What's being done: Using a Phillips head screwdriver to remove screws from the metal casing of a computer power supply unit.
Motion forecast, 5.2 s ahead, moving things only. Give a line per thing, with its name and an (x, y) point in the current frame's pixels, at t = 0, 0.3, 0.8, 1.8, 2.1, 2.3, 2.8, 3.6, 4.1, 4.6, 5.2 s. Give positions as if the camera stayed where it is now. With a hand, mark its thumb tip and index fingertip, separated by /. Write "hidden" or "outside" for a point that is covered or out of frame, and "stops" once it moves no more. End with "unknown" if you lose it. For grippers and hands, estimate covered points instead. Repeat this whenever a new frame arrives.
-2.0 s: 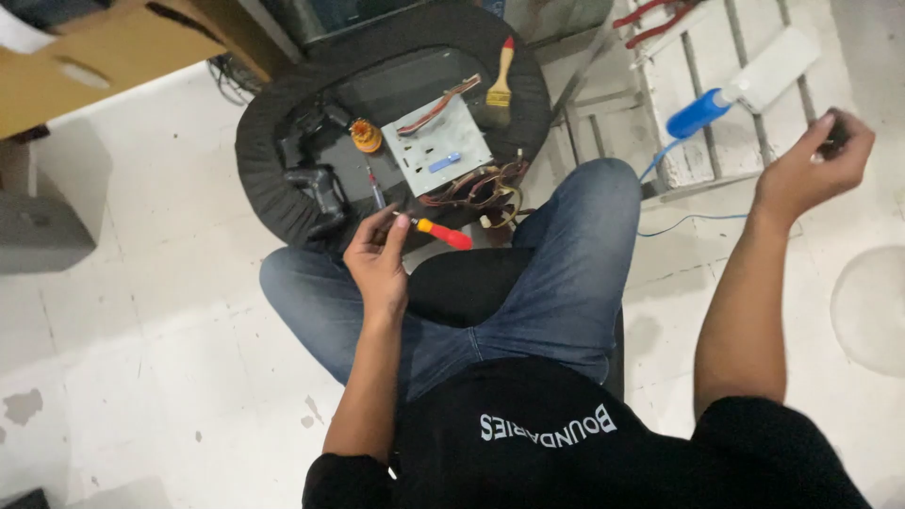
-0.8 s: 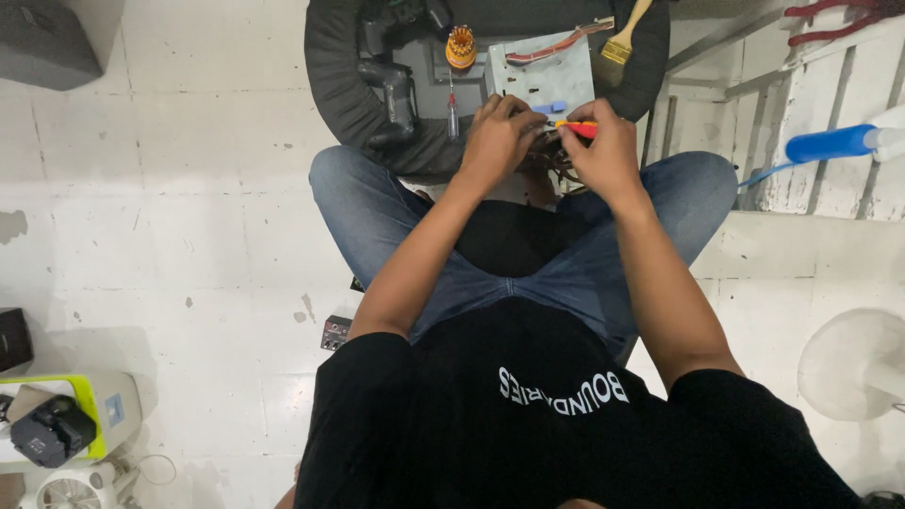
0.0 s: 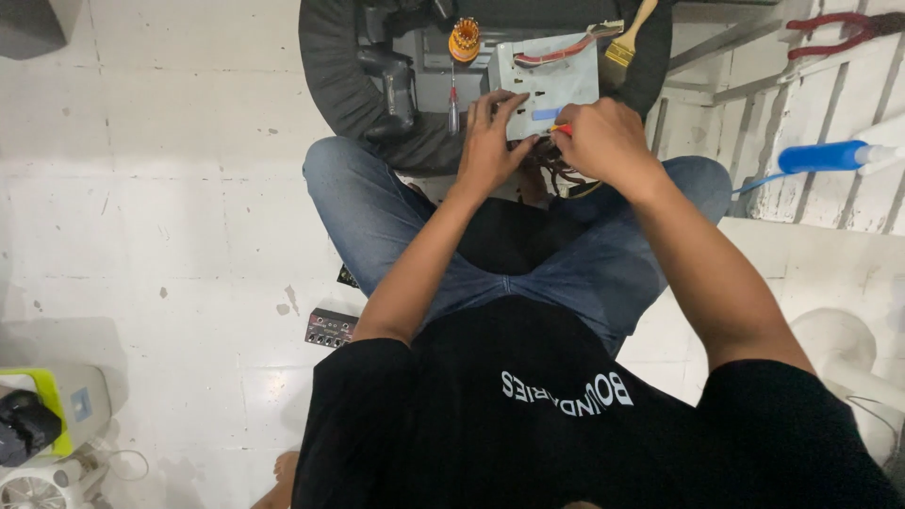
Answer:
red and yellow screwdriver: (563, 129) (558, 136) (563, 137) (557, 193) (560, 187) (560, 185) (560, 180) (560, 192) (562, 182) (557, 198) (560, 204)
gray metal power supply unit with wires: (546, 85) (543, 91) (551, 87) (552, 130) (555, 136) (556, 133) (555, 131) (555, 136) (558, 139) (553, 138) (550, 132)
left hand: (532, 138)/(524, 93) (532, 145)/(493, 105) (525, 44)/(518, 41) (528, 117)/(496, 75) (539, 117)/(499, 70) (541, 116)/(498, 70) (538, 112)/(495, 66) (539, 122)/(502, 85) (539, 122)/(499, 84) (542, 120)/(510, 91) (534, 118)/(499, 87)
right hand: (559, 134)/(564, 122) (560, 138)/(557, 143) (562, 140)/(555, 136) (552, 189)/(557, 193) (556, 182)/(549, 189) (555, 182)/(554, 187) (554, 179)/(561, 174) (559, 179)/(556, 183) (559, 178)/(555, 186) (560, 185)/(552, 188) (561, 190)/(553, 187)

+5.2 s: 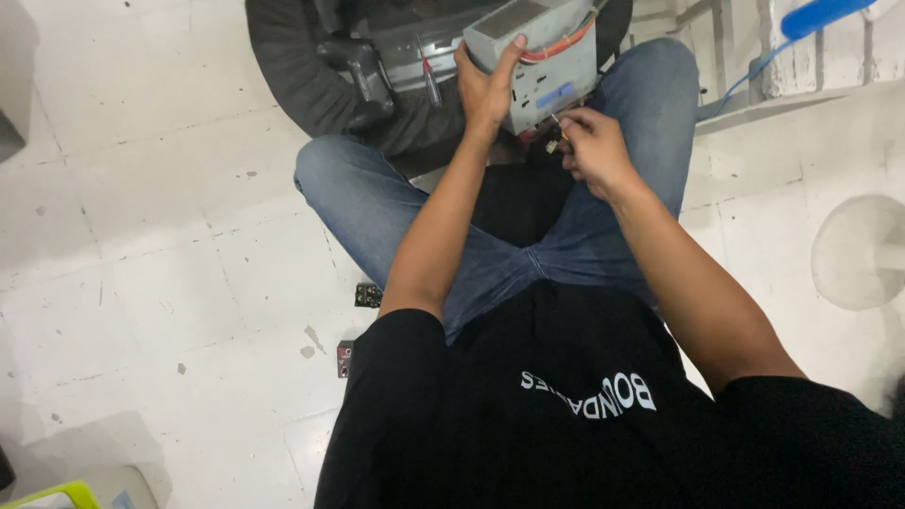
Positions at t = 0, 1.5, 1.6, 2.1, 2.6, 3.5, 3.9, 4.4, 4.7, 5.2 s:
red and yellow screwdriver: (567, 137) (541, 143) (542, 143) (544, 139) (537, 132) (545, 138) (545, 128) (550, 138) (554, 145) (554, 111)
right hand: (564, 121)/(553, 121) (536, 131)/(526, 140) (535, 130)/(527, 143) (538, 124)/(527, 135) (532, 119)/(525, 129) (534, 129)/(536, 125) (534, 112)/(540, 126) (535, 132)/(540, 138) (542, 133)/(538, 132) (540, 132)/(540, 129)

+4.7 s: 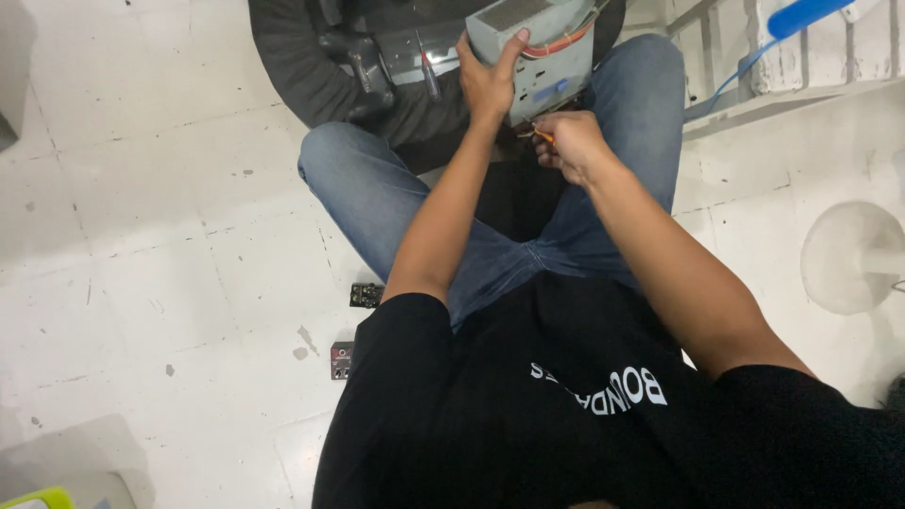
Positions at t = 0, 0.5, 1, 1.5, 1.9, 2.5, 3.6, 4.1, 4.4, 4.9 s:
red and yellow screwdriver: (549, 139) (549, 105) (548, 70) (538, 48) (530, 31) (536, 45) (526, 44) (530, 45) (542, 44) (535, 41)
gray metal power supply unit with wires: (537, 55) (544, 47) (526, 26) (517, 20) (510, 11) stops
left hand: (518, 39)/(470, 27) (524, 32)/(475, 19) (483, 6)/(451, 20) (488, 22)/(476, 23) (519, 63)/(518, 35) (527, 67)/(532, 40) (520, 65)/(521, 44) (523, 60)/(508, 55) (534, 63)/(540, 46) (532, 60)/(507, 54)
right hand: (537, 128)/(534, 126) (535, 126)/(536, 124) (532, 79)/(535, 81) (518, 31)/outside (518, 27)/(531, 17) (527, 45)/(525, 34) (520, 41)/(524, 33) (524, 34)/(526, 14) (528, 36)/(546, 32) (537, 44)/(526, 26)

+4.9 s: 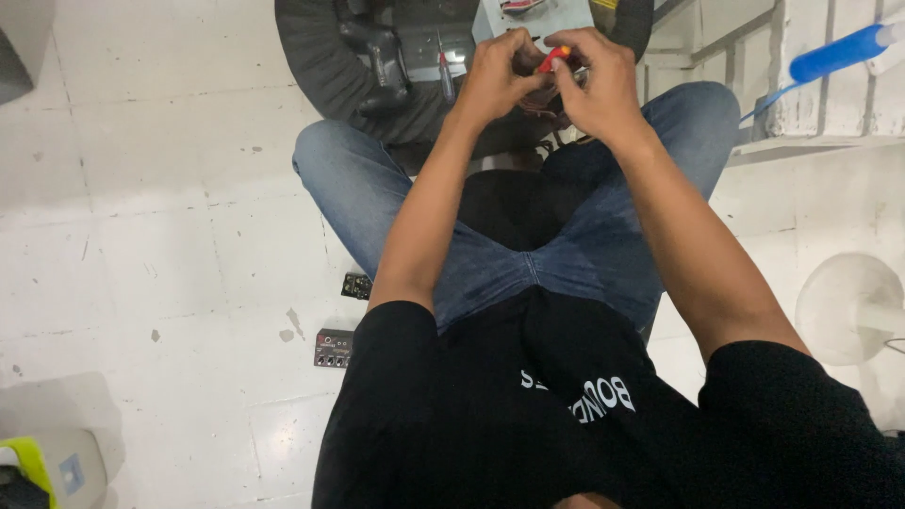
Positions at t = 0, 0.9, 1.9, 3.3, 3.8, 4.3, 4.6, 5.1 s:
red and yellow screwdriver: (556, 57) (556, 57) (553, 69) (551, 62) (546, 64) (542, 67) (536, 49) (604, 60)
left hand: (551, 75)/(527, 65) (550, 76)/(553, 55) (523, 103)/(534, 53) (525, 97)/(541, 54) (527, 96)/(541, 52) (524, 96)/(539, 54) (522, 97)/(537, 51) (533, 85)/(529, 59)
right hand: (557, 60)/(548, 41) (549, 46)/(551, 42) (543, 67)/(572, 61) (563, 71)/(564, 67) (557, 71)/(566, 86) (555, 81)/(564, 74) (546, 65)/(553, 54) (586, 66)/(581, 59)

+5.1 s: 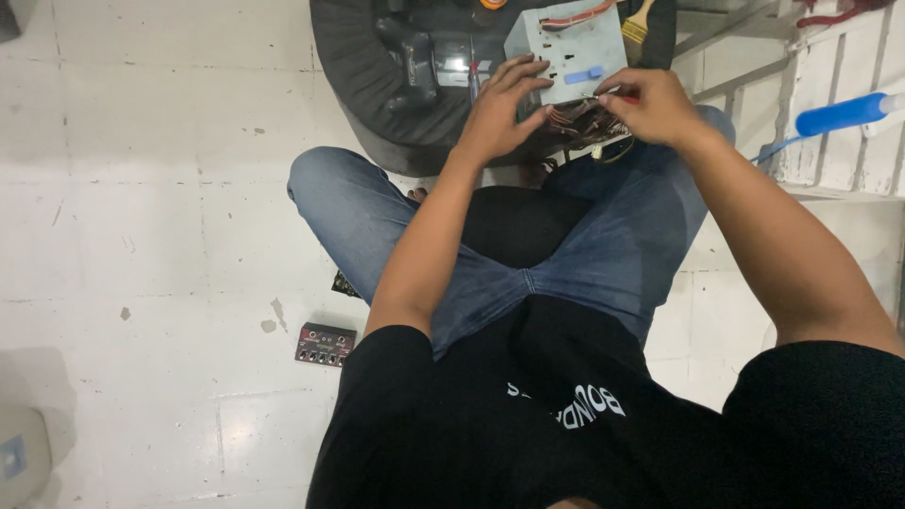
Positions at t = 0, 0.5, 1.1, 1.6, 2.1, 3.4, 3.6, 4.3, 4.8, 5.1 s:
red and yellow screwdriver: (619, 95) (608, 67) (601, 71) (586, 112) (591, 136) (589, 122) (585, 124) (593, 130) (577, 145) (576, 151)
gray metal power supply unit with wires: (568, 51) (568, 51) (574, 52) (581, 71) (585, 90) stops
left hand: (551, 110)/(549, 84) (549, 109)/(551, 96) (541, 37)/(510, 15) (553, 48)/(543, 23) (562, 50)/(542, 25) (580, 57)/(546, 26) (579, 59)/(548, 26) (573, 61)/(537, 18) stops
right hand: (602, 98)/(597, 91) (589, 69)/(587, 59) (585, 75)/(585, 65) (578, 114)/(584, 104) (585, 131)/(587, 131) (584, 118)/(582, 146) (587, 132)/(587, 147) (582, 128)/(579, 125) (576, 134)/(566, 130) (574, 132)/(570, 140)

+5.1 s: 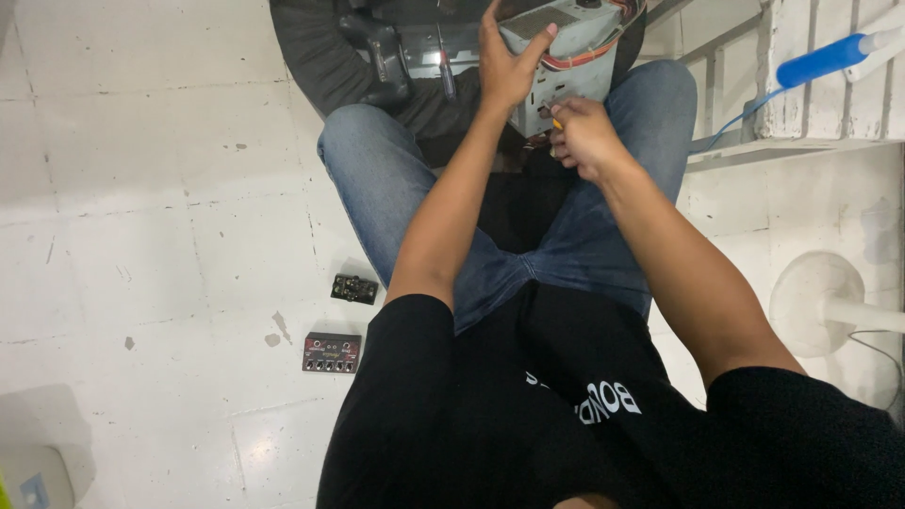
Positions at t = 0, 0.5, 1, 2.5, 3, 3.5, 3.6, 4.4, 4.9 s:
red and yellow screwdriver: (559, 126) (557, 116) hidden (557, 117) (568, 113) (579, 108) (573, 109) (580, 121) (578, 115)
right hand: (555, 107)/(552, 115) (550, 105)/(546, 114) (547, 118)/(559, 100) (549, 104)/(543, 103) (546, 115)/(551, 115) (574, 106)/(568, 94) (567, 107)/(561, 102) (566, 107)/(561, 114) (565, 107)/(561, 115)

